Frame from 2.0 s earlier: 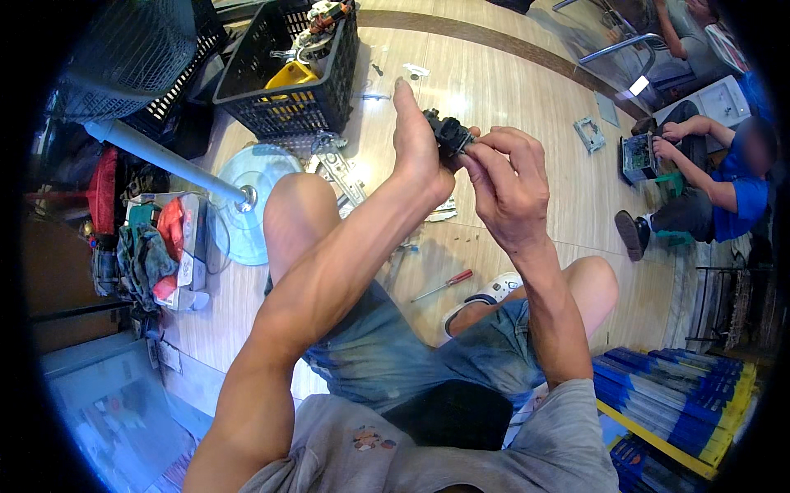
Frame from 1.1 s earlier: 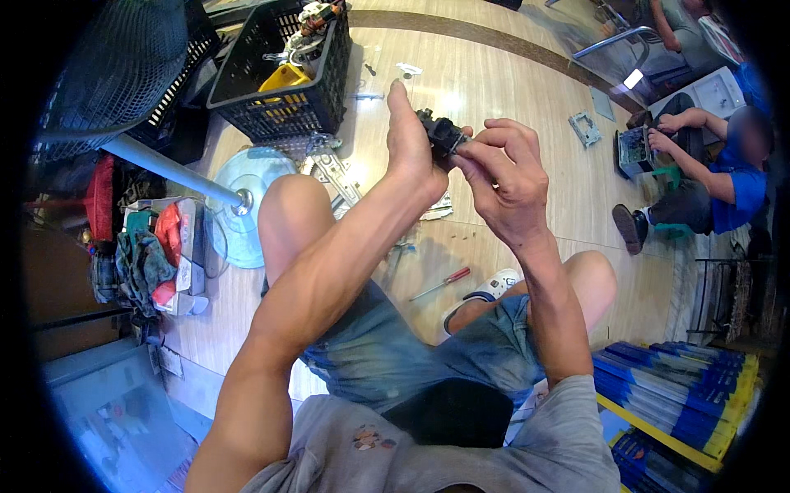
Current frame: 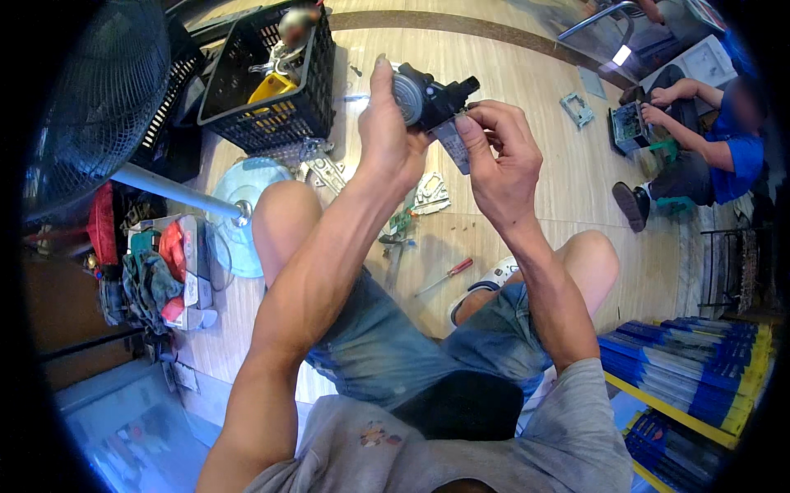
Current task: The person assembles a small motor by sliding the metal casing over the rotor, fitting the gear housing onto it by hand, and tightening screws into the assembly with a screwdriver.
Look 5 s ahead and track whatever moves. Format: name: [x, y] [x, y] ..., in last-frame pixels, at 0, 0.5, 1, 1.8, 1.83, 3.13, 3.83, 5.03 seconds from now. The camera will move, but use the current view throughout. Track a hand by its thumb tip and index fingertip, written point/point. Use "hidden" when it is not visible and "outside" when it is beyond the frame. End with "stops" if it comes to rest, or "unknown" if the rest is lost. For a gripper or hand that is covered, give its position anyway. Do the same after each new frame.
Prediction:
right hand: [459, 121]/[467, 114] [450, 137]/[459, 128] [448, 138]/[459, 127] [451, 134]/[460, 125] [452, 134]/[460, 126] [451, 134]/[459, 129] [455, 129]/[465, 128] [451, 136]/[457, 127]

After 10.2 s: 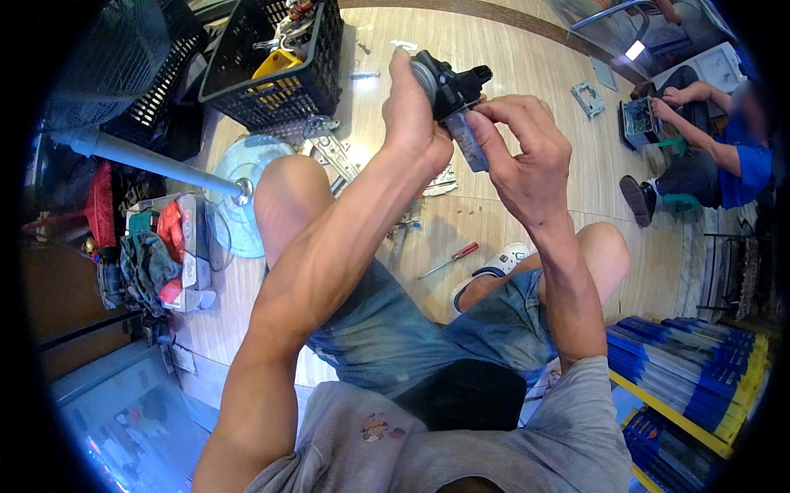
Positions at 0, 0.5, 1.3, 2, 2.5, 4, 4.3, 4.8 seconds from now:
small motor with black gear housing and metal casing: [454, 106] [445, 100] [467, 99] [489, 110] [478, 115] [468, 118] stops
left hand: [396, 52]/[448, 65] [388, 53]/[433, 65] [424, 23]/[440, 44] [459, 53]/[449, 81] [449, 72]/[460, 88] [427, 65]/[441, 80] [433, 61]/[437, 90] [427, 62]/[441, 77]
right hand: [475, 121]/[482, 113] [460, 122]/[468, 112] [480, 117]/[489, 104] [502, 117]/[510, 110] [497, 116]/[501, 106] [488, 128]/[496, 115] stops

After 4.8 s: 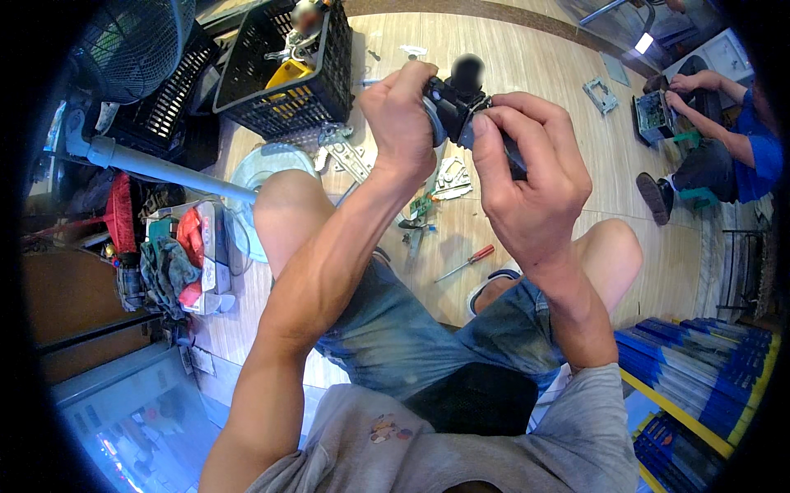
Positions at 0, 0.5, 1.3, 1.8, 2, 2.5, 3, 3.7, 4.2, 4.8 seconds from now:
small motor with black gear housing and metal casing: [468, 120] [466, 120] [464, 121] [467, 121] [468, 121] [477, 129] [478, 118] [448, 108] [450, 103] [466, 106]
red-handled screwdriver: [468, 263] [468, 263] [468, 263] [468, 263] [468, 263] [468, 263] [468, 263] [478, 245] [659, 77] [628, 100]
left hand: [424, 66]/[439, 81] [428, 72]/[450, 87] [432, 80]/[449, 94] [437, 80]/[450, 96] [437, 80]/[450, 95] [449, 94]/[467, 105] [430, 89]/[450, 97] [387, 79]/[412, 88] [395, 71]/[421, 77] [412, 74]/[437, 80]
right hand: [484, 128]/[493, 117] [482, 124]/[490, 113] [480, 111]/[488, 105] [486, 108]/[495, 106] [486, 108]/[494, 107] [490, 99]/[501, 99] [517, 115]/[520, 132] [494, 229]/[493, 233] [713, 76]/[704, 64] [746, 208]/[732, 95]

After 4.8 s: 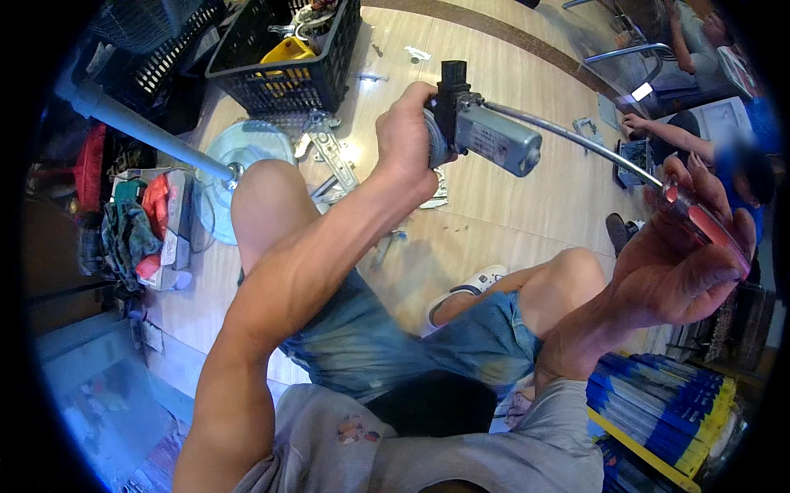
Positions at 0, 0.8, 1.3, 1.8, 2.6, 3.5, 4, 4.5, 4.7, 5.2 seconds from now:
small motor with black gear housing and metal casing: [476, 129] [488, 142] [491, 143] [492, 144] [486, 140] [474, 124] [461, 118] [448, 111] [449, 113] [453, 117]
red-handled screwdriver: [642, 174] [621, 210] [618, 208] [616, 209] [615, 190] [599, 158] [605, 165] stops
left hand: [431, 85]/[454, 96] [435, 90]/[466, 103] [438, 89]/[472, 103] [438, 92]/[469, 102] [427, 87]/[448, 97] [409, 77]/[433, 84] [396, 65]/[418, 69] [397, 64]/[419, 72] [396, 63]/[418, 71] [387, 62]/[412, 66]
right hand: [719, 289]/[735, 202] [683, 333]/[718, 255] [680, 322]/[713, 256] [677, 328]/[709, 256] [656, 232]/[724, 230] [669, 208]/[722, 189] [653, 209]/[696, 189] [634, 197]/[670, 177] [642, 196]/[677, 179] [659, 205]/[696, 184]

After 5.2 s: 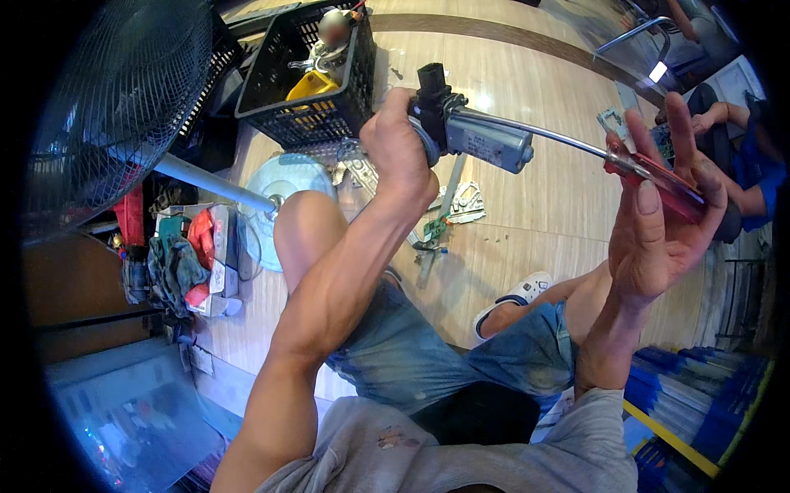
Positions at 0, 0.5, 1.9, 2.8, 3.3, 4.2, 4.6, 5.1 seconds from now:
small motor with black gear housing and metal casing: [468, 132] [460, 126] [420, 129] [433, 127] [443, 130] [452, 121] [454, 123] [446, 117]
red-handled screwdriver: [599, 153] [589, 154] [578, 156] [584, 153] [576, 163] [574, 153] [577, 158] [568, 153]
left hand: [398, 89]/[422, 88] [388, 83]/[414, 83] [375, 85]/[394, 83] [380, 86]/[400, 86] [399, 84]/[416, 92] [385, 81]/[397, 102] [385, 79]/[399, 102] [379, 77]/[392, 99]
right hand: [664, 183]/[701, 154] [645, 196]/[689, 160] [594, 186]/[637, 163] [600, 187]/[657, 148] [619, 195]/[664, 169] [615, 187]/[646, 171] [623, 176]/[644, 157] [613, 190]/[641, 171]

